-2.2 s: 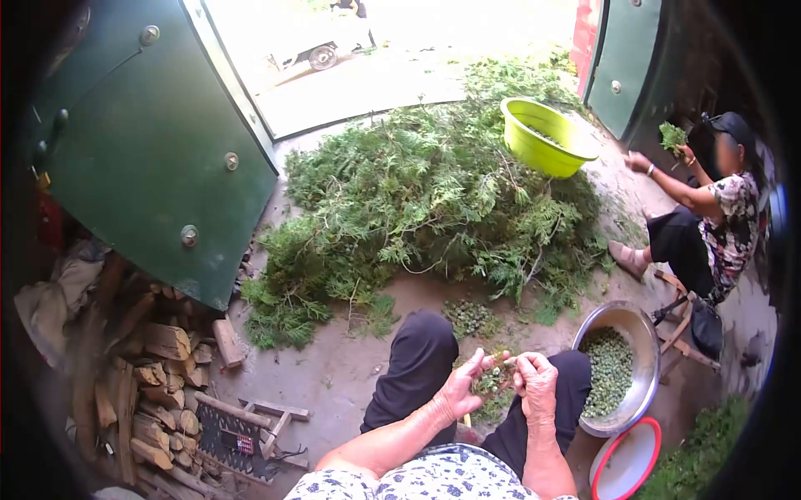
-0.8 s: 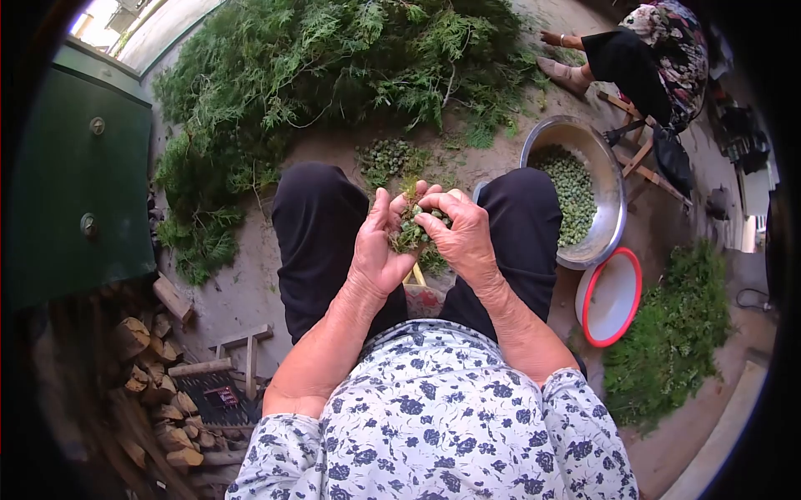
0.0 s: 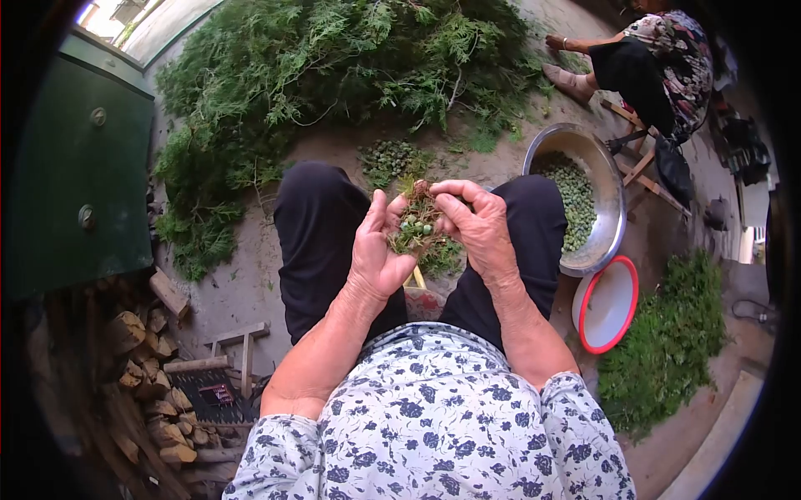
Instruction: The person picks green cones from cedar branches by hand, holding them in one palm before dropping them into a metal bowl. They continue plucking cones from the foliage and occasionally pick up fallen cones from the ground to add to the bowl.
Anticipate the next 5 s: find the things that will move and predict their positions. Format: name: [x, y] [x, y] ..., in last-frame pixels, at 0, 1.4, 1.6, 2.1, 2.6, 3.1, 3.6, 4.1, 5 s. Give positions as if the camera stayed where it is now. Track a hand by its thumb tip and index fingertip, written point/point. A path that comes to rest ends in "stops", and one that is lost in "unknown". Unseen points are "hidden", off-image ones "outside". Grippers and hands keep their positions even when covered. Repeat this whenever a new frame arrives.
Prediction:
handful of green cones: hidden hidden hidden hidden [463, 234] [464, 225] [466, 216] [467, 208] hidden
right hand: [439, 203]/[432, 198] [420, 226]/[417, 217] [418, 229]/[414, 219] [425, 220]/[422, 206] [454, 207]/[448, 193] [413, 228]/[414, 217] [424, 229]/[418, 222] [436, 204]/[439, 194] [442, 199]/[437, 194]

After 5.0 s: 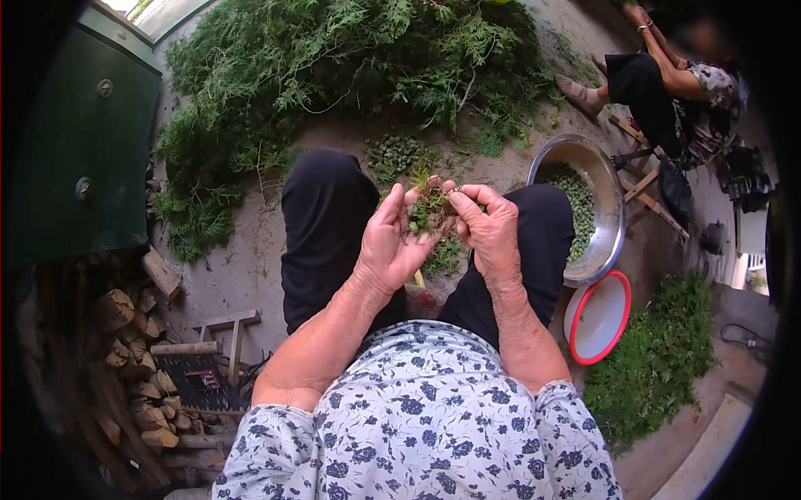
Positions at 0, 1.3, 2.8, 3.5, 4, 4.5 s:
handful of green cones: hidden [474, 226] hidden [615, 218] hidden hidden
left hand: [398, 186]/[433, 183] [415, 195]/[435, 199] [385, 186]/[425, 194] [397, 182]/[439, 189] [387, 179]/[446, 181] [388, 179]/[448, 185]
right hand: [454, 198]/[450, 192] [465, 199]/[462, 190] [427, 218]/[429, 205] [625, 197]/[619, 193] [577, 198]/[575, 190] [455, 223]/[456, 212]

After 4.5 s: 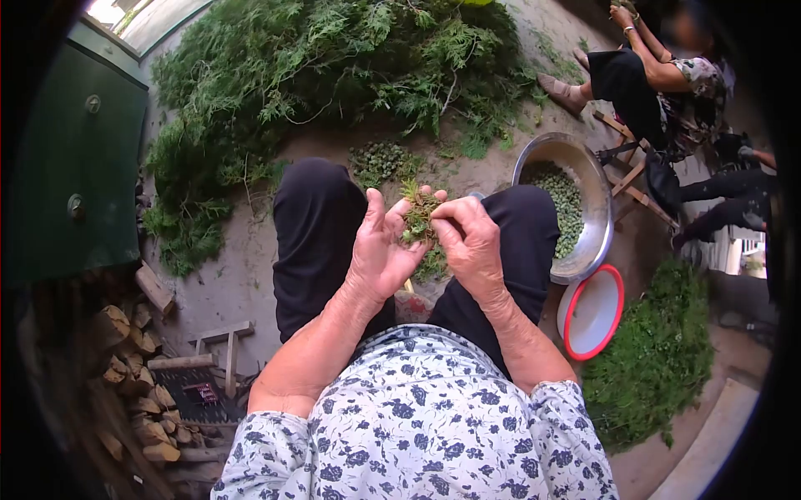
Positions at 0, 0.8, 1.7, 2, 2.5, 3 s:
left hand: [369, 188]/[429, 191] [376, 189]/[435, 192] [370, 191]/[422, 193] [393, 195]/[424, 198] [327, 124]/[350, 133] [318, 62]/[328, 73]
right hand: [436, 227]/[437, 217] [425, 237]/[424, 227] [530, 202]/[531, 196] [614, 214]/[615, 209] [605, 154]/[602, 145] [429, 209]/[429, 206]

